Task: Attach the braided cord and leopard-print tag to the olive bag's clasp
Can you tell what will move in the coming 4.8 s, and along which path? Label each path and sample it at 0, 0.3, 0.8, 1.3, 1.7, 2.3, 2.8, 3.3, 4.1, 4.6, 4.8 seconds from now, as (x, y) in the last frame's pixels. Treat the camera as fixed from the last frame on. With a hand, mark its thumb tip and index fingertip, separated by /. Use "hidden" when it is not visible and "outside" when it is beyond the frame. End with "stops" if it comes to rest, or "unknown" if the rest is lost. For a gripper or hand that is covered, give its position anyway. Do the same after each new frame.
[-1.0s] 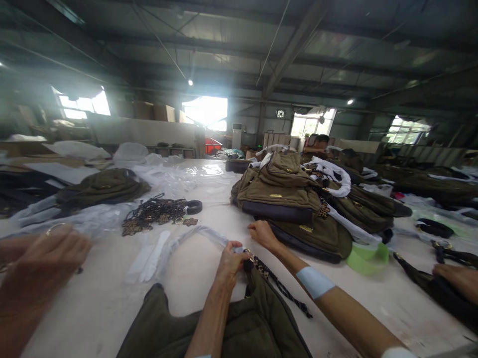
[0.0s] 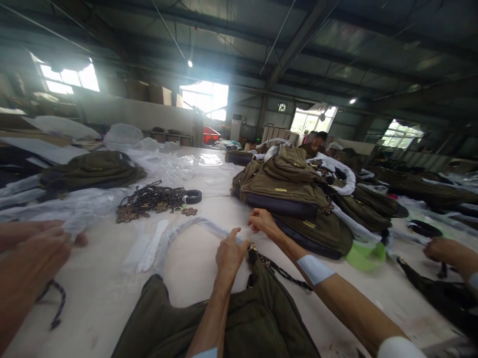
olive bag with white-wrapped strap: (220, 320) (218, 320) (218, 325) (219, 332) (225, 324) (234, 317) (235, 316) (238, 316) stops
black braided cord with leopard-print tag: (276, 268) (276, 268) (276, 268) (276, 268) (283, 265) (287, 265) (287, 262) (286, 260) (289, 278) stops
left hand: (247, 236)/(241, 229) (256, 229)/(255, 230) (251, 232)/(252, 232) (252, 245)/(245, 244) (266, 250)/(257, 242) (267, 246)/(263, 239) (268, 246)/(262, 239) (269, 245)/(265, 239) (270, 245)/(267, 239) stops
right hand: (251, 220)/(248, 220) (261, 246)/(260, 248) (268, 252)/(262, 244) (311, 211)/(309, 210) (273, 246)/(269, 247) (283, 246)/(284, 249) (283, 247)/(282, 249) (285, 245)/(284, 247) (283, 249)/(283, 253) stops

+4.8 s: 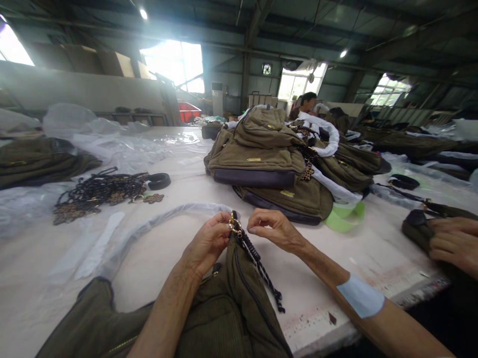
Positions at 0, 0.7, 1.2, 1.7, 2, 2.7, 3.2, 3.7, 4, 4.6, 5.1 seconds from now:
left hand: (235, 227)/(235, 219) (237, 229)/(237, 223) (238, 228)/(237, 223) (239, 230)/(233, 224) (238, 230)/(234, 229) (240, 232)/(233, 238) (238, 231)/(237, 234) (238, 228)/(238, 231) (241, 231)/(241, 234) (237, 230)/(233, 225) (238, 226)/(233, 220)
right hand: (249, 229)/(250, 234) (248, 235)/(246, 236) (246, 237)/(251, 230) (247, 234)/(247, 220) (246, 233)/(247, 222) (245, 232)/(247, 226) (245, 236)/(241, 228) (245, 230)/(242, 230) (243, 239)/(240, 236) (249, 238)/(249, 241) (249, 232)/(250, 238)

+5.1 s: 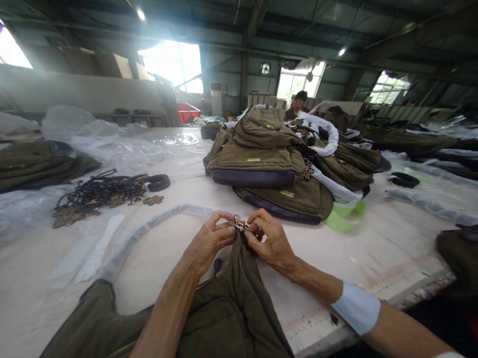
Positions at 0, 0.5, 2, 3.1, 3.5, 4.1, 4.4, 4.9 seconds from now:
olive bag with white-wrapped strap: (190, 318) (186, 322) (185, 325) (186, 325) (185, 324) (186, 324) (184, 326) (185, 322)
black braided cord with leopard-print tag: (257, 254) (260, 263) (245, 242) (247, 240) stops
right hand: (249, 233)/(250, 239) (245, 226)/(248, 234) (241, 227)/(238, 227) (245, 225)/(244, 230) stops

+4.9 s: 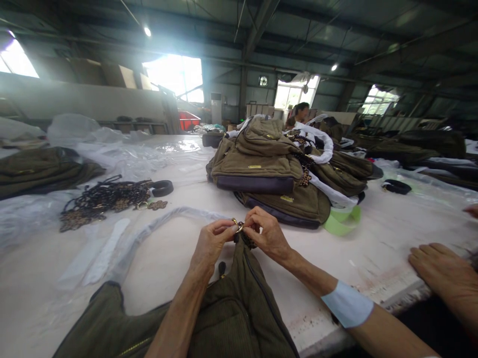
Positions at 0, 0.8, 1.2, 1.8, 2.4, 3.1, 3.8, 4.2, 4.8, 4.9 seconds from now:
olive bag with white-wrapped strap: (194, 320) (194, 321) (195, 312) stops
black braided cord with leopard-print tag: (250, 241) (262, 244) (258, 250) (261, 252) stops
left hand: (240, 226)/(238, 226) (232, 223)/(230, 229) (224, 212)/(225, 218) (242, 225)/(241, 221) (246, 227)/(246, 225) (247, 228)/(240, 222) stops
right hand: (246, 228)/(247, 232) (264, 220)/(264, 222) (265, 207)/(266, 207) (250, 221)/(244, 216) (253, 222)/(251, 223) (250, 228)/(242, 232) (250, 224)/(247, 231) (250, 225)/(247, 232) stops

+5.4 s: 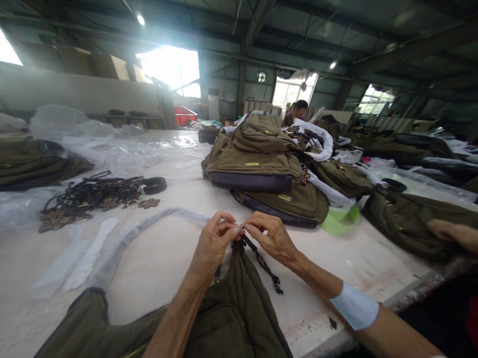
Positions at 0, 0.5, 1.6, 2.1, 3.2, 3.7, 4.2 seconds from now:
olive bag with white-wrapped strap: (187, 323) (186, 323) (186, 324) (187, 324) (186, 324) (186, 324) (202, 314)
left hand: (242, 227)/(234, 222) (242, 227)/(236, 221) (243, 227)/(235, 223) (243, 228)/(236, 223) (221, 215)/(220, 215) (221, 217)/(218, 226) (233, 219)/(237, 219)
right hand: (246, 226)/(242, 234) (246, 226)/(241, 226) (247, 223)/(242, 228) (246, 226)/(241, 231) (247, 221)/(241, 223) (258, 210)/(254, 205) (254, 204)/(246, 206)

